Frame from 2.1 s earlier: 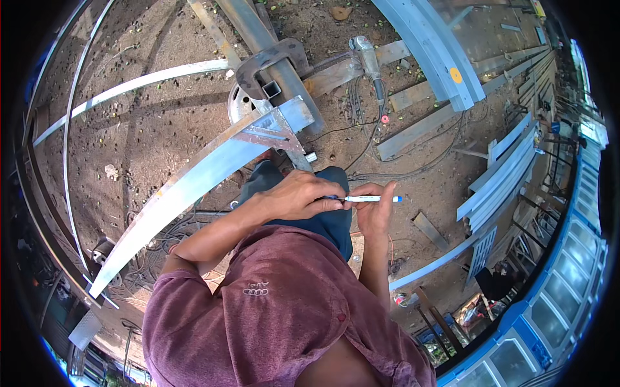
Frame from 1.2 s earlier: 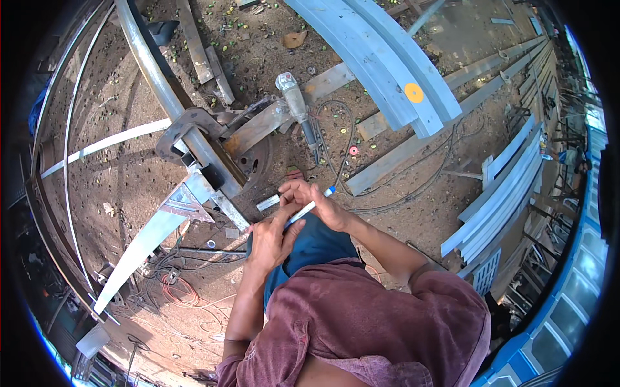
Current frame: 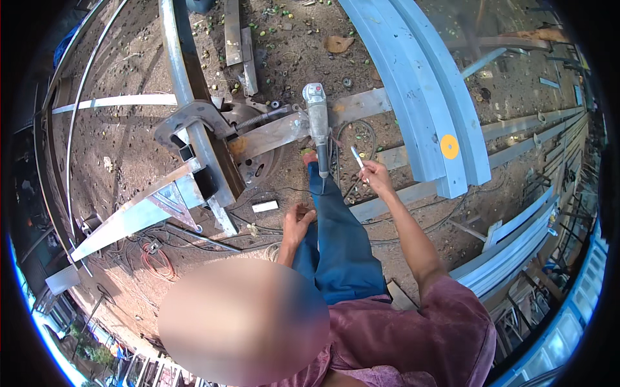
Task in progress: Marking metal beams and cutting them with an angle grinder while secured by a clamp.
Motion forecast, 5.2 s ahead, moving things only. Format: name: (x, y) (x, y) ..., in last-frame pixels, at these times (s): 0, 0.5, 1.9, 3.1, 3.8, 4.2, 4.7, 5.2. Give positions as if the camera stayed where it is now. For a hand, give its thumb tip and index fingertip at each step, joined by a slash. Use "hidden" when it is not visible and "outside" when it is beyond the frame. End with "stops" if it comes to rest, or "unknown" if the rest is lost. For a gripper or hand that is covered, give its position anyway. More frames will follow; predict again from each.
white marker with blue cap: (358, 161) (369, 99) (342, 104) stops
gray angle grinder: (318, 116) (318, 112) (253, 245) (228, 238) (226, 236) (223, 232) (218, 222) (212, 216)
left hand: (310, 209)/(305, 202) (329, 155)/(324, 146) (293, 275)/(281, 270) (258, 274)/(251, 270) (252, 267)/(249, 265) (250, 265)/(246, 263) (243, 258)/(240, 255) (237, 251)/(233, 248)
right hand: (361, 168)/(358, 163) (367, 108)/(374, 104) (246, 224)/(257, 214) (229, 211)/(242, 208) (225, 209)/(236, 206) (224, 204)/(234, 203) (218, 195)/(229, 192) (212, 186)/(222, 185)

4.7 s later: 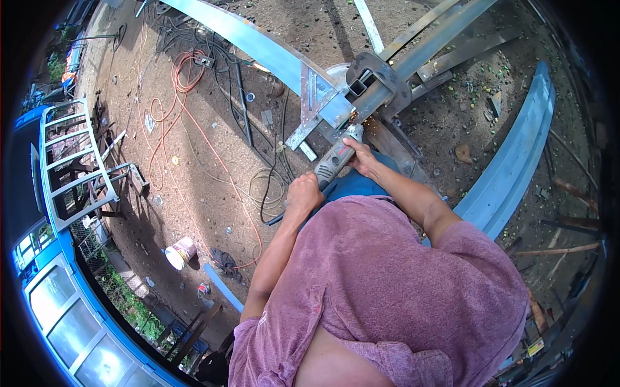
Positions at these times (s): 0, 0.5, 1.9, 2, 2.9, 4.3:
gray angle grinder: (337, 158) (342, 152) (326, 169) (328, 168) (343, 152) (332, 163)
left hand: (313, 188)/(310, 182) (319, 182)/(315, 175) (303, 202)/(299, 196) (305, 200)/(301, 194) (320, 186)/(315, 178) (307, 197)/(302, 189)
right hand: (346, 140)/(344, 142) (352, 133)/(349, 135) (336, 152)/(335, 155) (337, 151)/(336, 154) (352, 135)/(349, 137) (340, 147)/(338, 148)

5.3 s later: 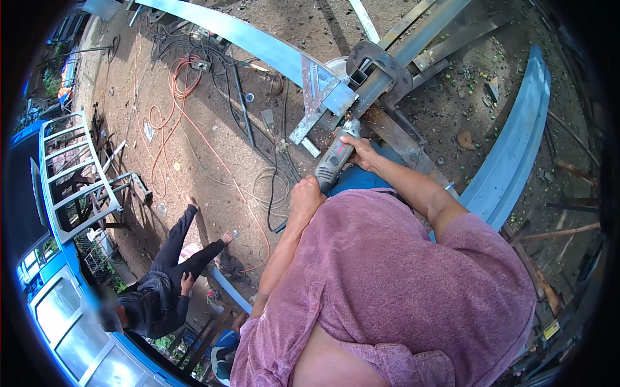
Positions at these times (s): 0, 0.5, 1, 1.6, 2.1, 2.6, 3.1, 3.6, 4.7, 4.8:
gray angle grinder: (336, 155) (328, 164) (339, 150) (348, 141) (331, 160) (331, 163) (342, 146) (347, 142) (333, 157) (337, 154)
left hand: (316, 192)/(311, 186) (310, 203)/(304, 196) (317, 187)/(311, 179) (326, 178)/(320, 169) (311, 200)/(305, 192) (310, 201)/(305, 193) (319, 180)/(315, 174) (326, 177)/(320, 170) (313, 194)/(307, 187) (315, 189)/(310, 183)
right hand: (343, 139)/(341, 141) (336, 149)/(334, 150) (346, 135)/(343, 138) (355, 125)/(352, 129) (337, 146)/(335, 148) (337, 148)/(335, 150) (349, 130)/(347, 135) (355, 125)/(352, 129) (340, 143)/(338, 145) (343, 139)/(341, 141)

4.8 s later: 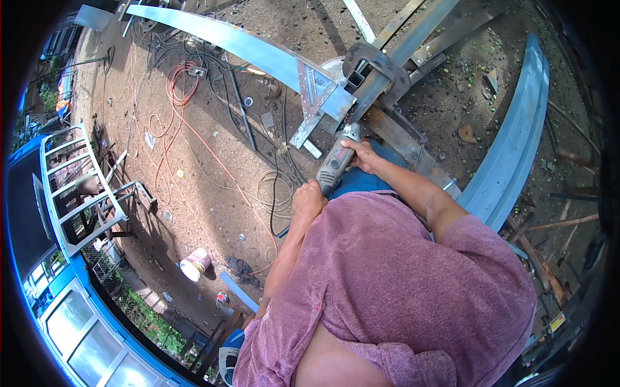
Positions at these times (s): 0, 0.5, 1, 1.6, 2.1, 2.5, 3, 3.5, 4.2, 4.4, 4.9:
gray angle grinder: (337, 159) (348, 144) (344, 151) (332, 170) (344, 150) (350, 143) (339, 159) (334, 191) (370, 216) (373, 210) (411, 190)
left hand: (318, 195)/(312, 189) (327, 183)/(321, 176) (326, 189)/(320, 182) (315, 206)/(310, 200) (327, 186)/(320, 179) (331, 178)/(326, 172) (324, 196)/(318, 190) (317, 226)/(313, 218) (344, 238)/(343, 223) (348, 233)/(347, 219) (384, 202)/(388, 190)
right hand: (343, 143)/(341, 145) (353, 130)/(350, 134) (350, 135)/(347, 138) (337, 152)/(335, 154) (350, 133)/(347, 137) (355, 126)/(352, 130) (345, 141)/(342, 145) (341, 172)/(341, 170) (385, 205)/(387, 199) (384, 198)/(386, 194) (424, 184)/(423, 185)

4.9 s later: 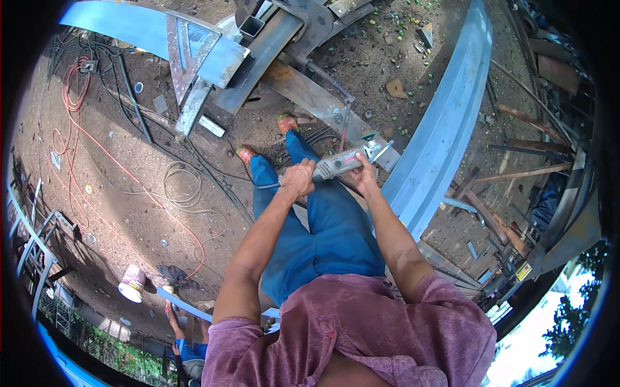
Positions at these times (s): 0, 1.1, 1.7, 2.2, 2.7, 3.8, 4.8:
gray angle grinder: (341, 164) (353, 127) (363, 129) stops
left hand: (308, 183)/(310, 168) (270, 194)/(260, 184) (238, 217)/(232, 208) (238, 250)/(237, 248) (168, 205)/(168, 196) (132, 185)/(137, 177) (124, 78)/(132, 75)
right hand: (357, 153)/(355, 154) (358, 115)/(354, 124) (323, 160)/(324, 158) (316, 158)/(318, 151) (315, 160)/(318, 156) (256, 214)/(260, 209) (233, 339)/(227, 335)

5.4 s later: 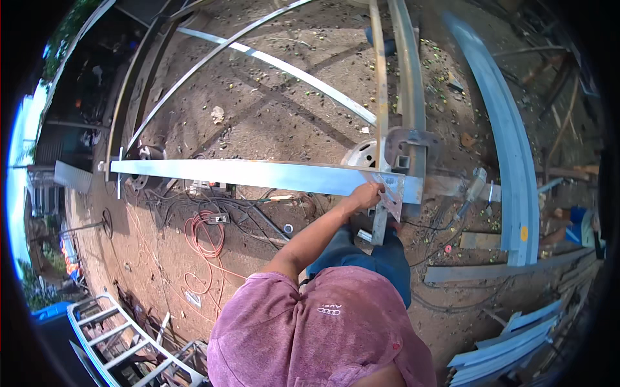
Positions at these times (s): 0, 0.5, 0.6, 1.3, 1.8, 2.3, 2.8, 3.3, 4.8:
left hand: (376, 198)/(382, 192) (107, 288)/(98, 293) (86, 285)/(76, 285) (301, 219)/(295, 203) (385, 185)/(388, 179) (388, 188)/(396, 176) (356, 207)/(358, 198) (325, 241)/(326, 236) (332, 221)/(335, 217)
right hand: (424, 306)/(422, 301) (448, 200)/(444, 194) (461, 213)/(459, 206) (441, 282)/(441, 279) (388, 325)/(391, 322) (414, 314)/(416, 310) (417, 305)/(417, 300) (435, 288)/(435, 285) (419, 292)/(418, 289)

